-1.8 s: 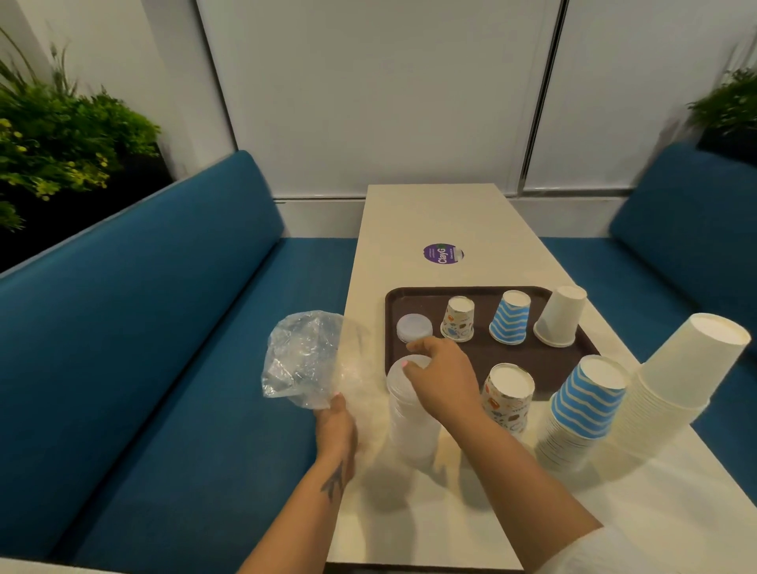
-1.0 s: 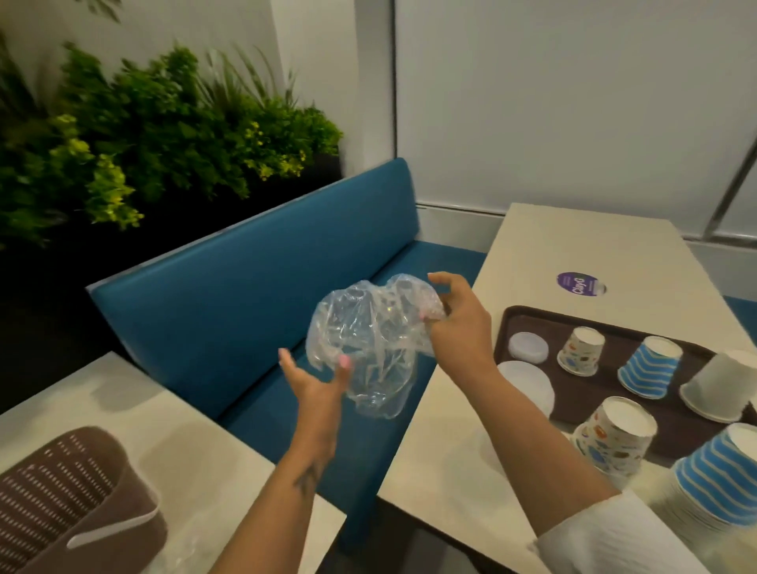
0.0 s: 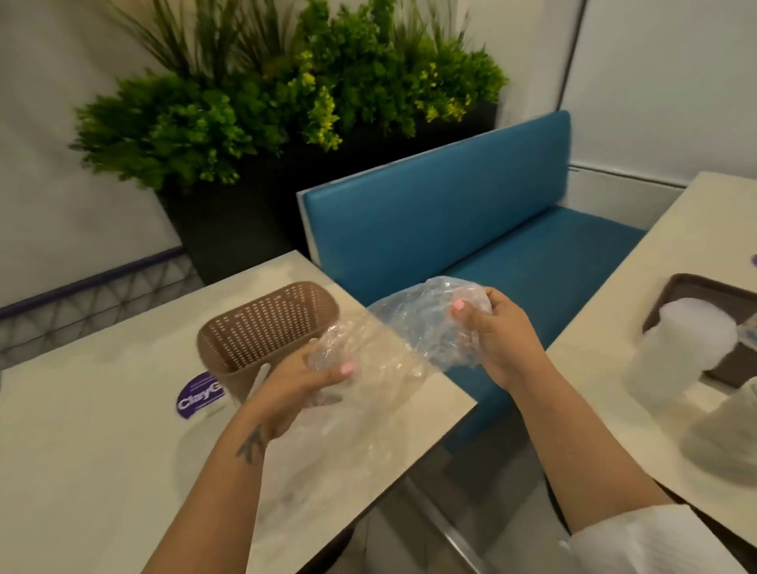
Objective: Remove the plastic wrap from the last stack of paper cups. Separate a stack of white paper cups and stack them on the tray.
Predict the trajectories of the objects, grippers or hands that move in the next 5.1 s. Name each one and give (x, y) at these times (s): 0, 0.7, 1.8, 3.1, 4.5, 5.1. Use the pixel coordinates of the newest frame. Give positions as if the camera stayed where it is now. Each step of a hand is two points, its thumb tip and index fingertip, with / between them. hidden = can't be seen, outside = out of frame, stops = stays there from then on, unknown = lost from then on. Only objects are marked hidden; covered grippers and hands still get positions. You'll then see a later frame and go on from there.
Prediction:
clear plastic wrap: (402, 331) (289, 426) (313, 427) (344, 426) hidden hidden
left hand: (360, 363)/(351, 338) (221, 441)/(217, 443) (296, 448)/(306, 428) (665, 311)/(659, 259) outside outside
right hand: (450, 303)/(455, 297) (356, 388)/(351, 382) (335, 411)/(324, 403) (678, 325)/(728, 265) outside outside

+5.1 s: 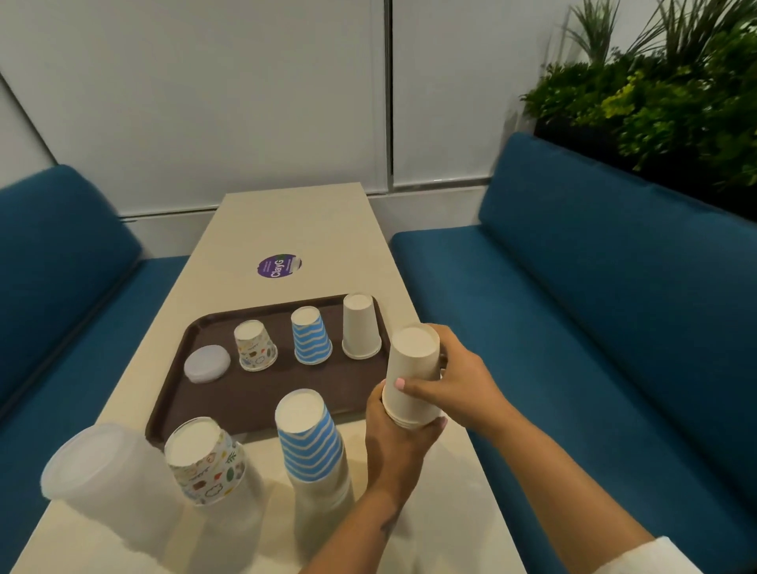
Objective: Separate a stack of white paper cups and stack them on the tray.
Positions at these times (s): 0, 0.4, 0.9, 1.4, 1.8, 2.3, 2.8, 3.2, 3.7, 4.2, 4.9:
tall stack of white paper cups: (410, 396) (410, 395) (407, 403) (407, 394) (410, 386) (406, 383) (402, 380) (401, 398) (402, 408) (407, 390) (399, 384)
white paper cup: (413, 369) (412, 365) (405, 347) (405, 305) (374, 252) (358, 303) (359, 322) stops
white paper cup: hidden hidden hidden hidden hidden hidden hidden (400, 363) (397, 353) (407, 272) (358, 269)
left hand: (447, 420)/(397, 377) (444, 422)/(395, 380) (442, 406)/(382, 364) (443, 419)/(384, 365) (443, 422)/(387, 373) (444, 415)/(382, 372) (434, 420)/(389, 377) (432, 420)/(389, 378) (430, 422)/(390, 379) (431, 443)/(392, 391) (429, 434)/(388, 392)
right hand: (390, 381)/(411, 325) (390, 370)/(407, 322) (385, 345)/(403, 297) (393, 292)/(410, 256) (374, 241)/(392, 222) (347, 303)/(361, 274) (378, 288)/(387, 270) (379, 371)/(387, 320) (383, 338)/(404, 301) (412, 241)/(427, 234) (355, 265)/(362, 224)

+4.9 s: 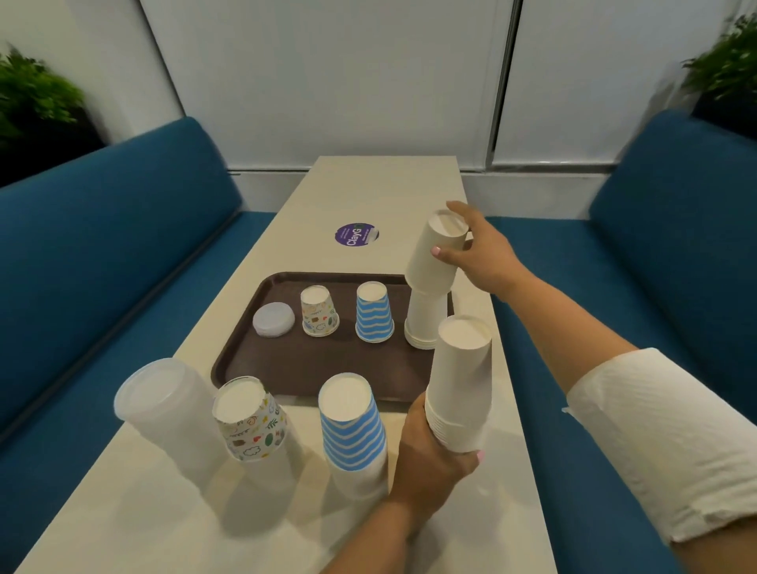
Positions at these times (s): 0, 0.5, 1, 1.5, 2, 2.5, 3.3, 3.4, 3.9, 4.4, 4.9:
tall stack of white paper cups: (459, 388) (462, 384) (452, 374) (456, 378) (457, 393) (462, 392) (465, 393) (465, 393) (470, 391) (461, 380) (452, 371)
white paper cup: (436, 252) (427, 290) (424, 303) (424, 303) (424, 303) (424, 303) (424, 303) (424, 303) (424, 303) (424, 303) hidden
white paper cup: hidden hidden hidden (457, 339) (458, 341) (465, 337) (470, 335) (470, 334) (484, 278) (452, 248) (424, 300)
left hand: (483, 453)/(445, 394) (485, 449)/(446, 393) (486, 444)/(438, 377) (494, 441)/(434, 366) (491, 425)/(443, 372) (488, 424)/(447, 372) (494, 423)/(455, 379) (493, 424)/(454, 380) (499, 435)/(456, 384) (493, 435)/(446, 383) (486, 422)/(438, 375)
right hand: (433, 246)/(450, 200) (427, 286)/(433, 246) (465, 251)/(446, 266) (444, 313)/(452, 285) (440, 376)/(444, 331) (451, 369)/(451, 325) (449, 365)/(459, 333) (451, 362)/(460, 333) (474, 297)/(471, 281) (430, 273)/(452, 235) (436, 304)/(448, 264)

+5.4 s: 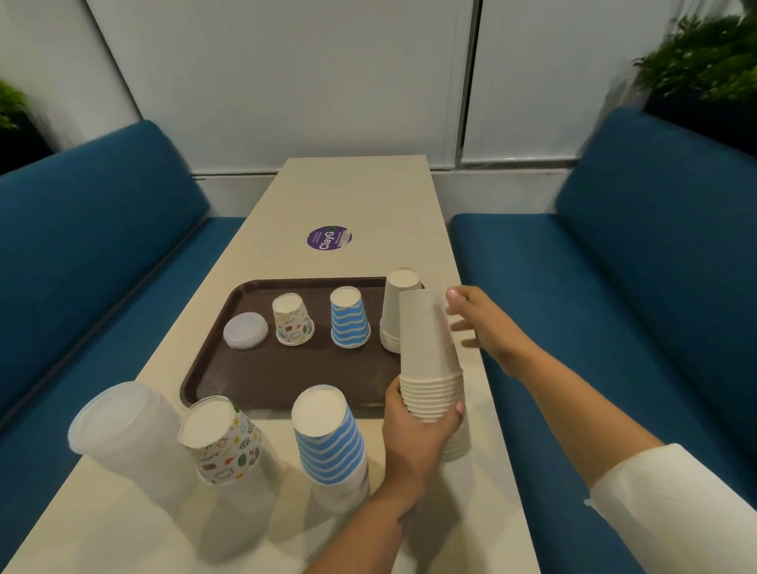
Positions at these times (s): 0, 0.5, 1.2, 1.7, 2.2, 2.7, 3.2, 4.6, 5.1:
tall stack of white paper cups: (431, 367) (443, 378) (442, 396) (444, 398) (443, 396) (442, 401) (442, 409) (437, 413) (435, 396)
few nested white paper cups: hidden (442, 337) (439, 331) (440, 328) (439, 321) (438, 324) (439, 327) (431, 323) (450, 257)
left hand: (462, 407)/(417, 376) (473, 414)/(433, 381) (473, 412)/(432, 379) (472, 415)/(441, 386) (470, 413)/(440, 382) (455, 401)/(438, 386) (459, 404)/(433, 380) (451, 409)/(423, 380) (450, 417)/(425, 389)
right hand: (441, 292)/(445, 288) (426, 394)/(431, 351) (425, 382)/(430, 339) (429, 390)/(426, 333) (428, 381)/(422, 335) (427, 388)/(422, 336) (426, 390)/(442, 315) (414, 400)/(450, 287) (417, 312)/(481, 231)

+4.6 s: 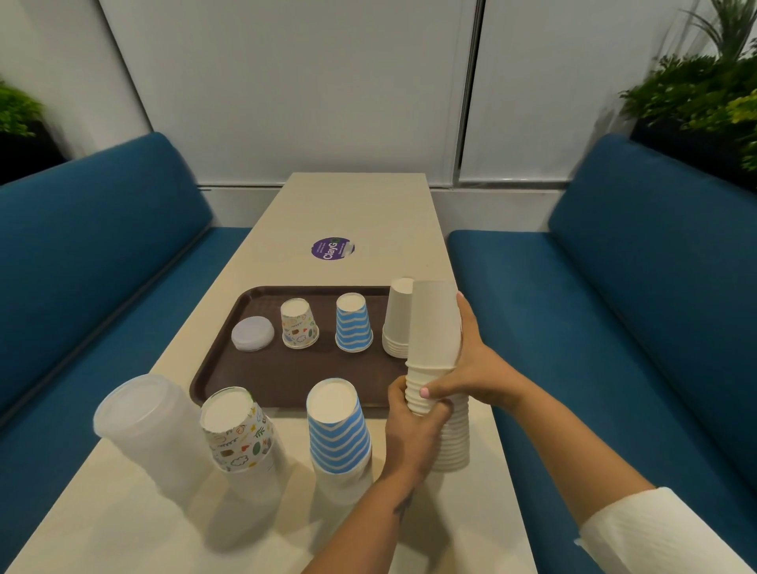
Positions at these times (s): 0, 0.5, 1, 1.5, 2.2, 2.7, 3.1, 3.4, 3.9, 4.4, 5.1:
tall stack of white paper cups: (439, 408) (437, 394) (432, 396) (428, 392) (438, 373) (455, 387) (453, 388) (452, 390) (444, 377) (427, 372) (423, 368)
few nested white paper cups: (434, 324) (452, 264) (420, 235) (404, 290) (403, 301) (403, 301) (403, 301) (403, 301) (403, 301) (403, 301) hidden
few nested white paper cups: hidden hidden hidden hidden hidden (457, 336) (457, 331) (454, 324) (461, 257) (425, 235) (404, 284)
left hand: (452, 404)/(425, 378) (451, 413)/(426, 387) (446, 420)/(424, 392) (436, 411)/(417, 387) (452, 386)/(430, 375) (479, 390)/(440, 366) (480, 388)/(447, 363) (480, 385)/(447, 362) (466, 398)/(430, 373) (442, 382)/(410, 368) (442, 380)/(408, 367)
right hand: (418, 395)/(451, 293) (422, 314)/(481, 242) (392, 284)/(449, 213) (392, 310)/(432, 248) (442, 288)/(442, 273) (439, 392)/(440, 343) (434, 387)/(438, 347) (432, 376)/(439, 336) (430, 307)/(449, 272) (401, 282)/(428, 240) (407, 311)/(417, 285)

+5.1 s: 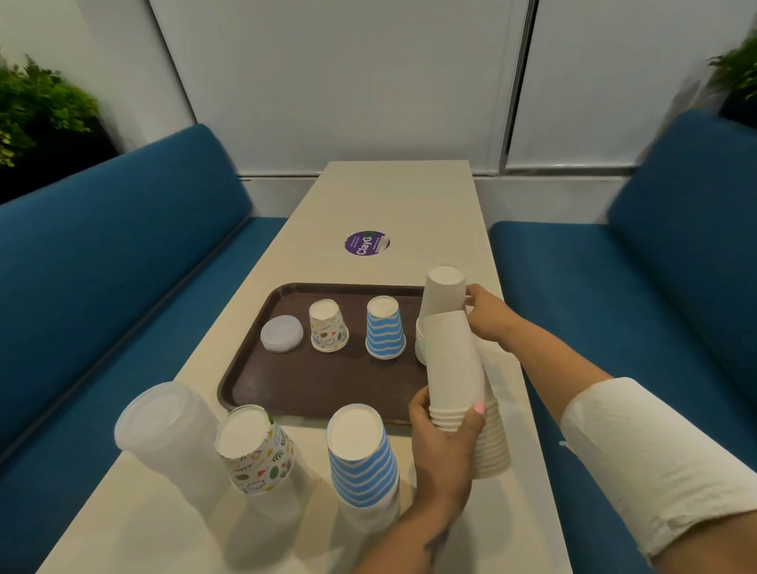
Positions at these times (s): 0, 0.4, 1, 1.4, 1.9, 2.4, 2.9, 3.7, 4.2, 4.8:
tall stack of white paper cups: (461, 391) (469, 374) (498, 424) (489, 421) (486, 401) (471, 390) (470, 389) (499, 370) stops
white paper cup: hidden hidden (492, 344) (481, 343) (488, 276) (452, 254) (443, 292) (446, 300) stops
left hand: (483, 406)/(444, 387) (495, 390)/(448, 375) (520, 412)/(485, 387) (502, 406)/(486, 394) (506, 414)/(468, 388) (482, 400)/(458, 384) (482, 394)/(455, 381) (518, 394)/(490, 374) (515, 393)/(485, 379) (509, 397)/(485, 384)
right hand: (444, 320)/(456, 290) (484, 276)/(482, 286) (461, 321)/(474, 308) (457, 352)/(468, 340) (468, 279)/(486, 262) (434, 273)/(463, 233) (438, 298)/(457, 276) (474, 310)/(489, 310) (484, 306)/(498, 306) (481, 297)/(494, 291)

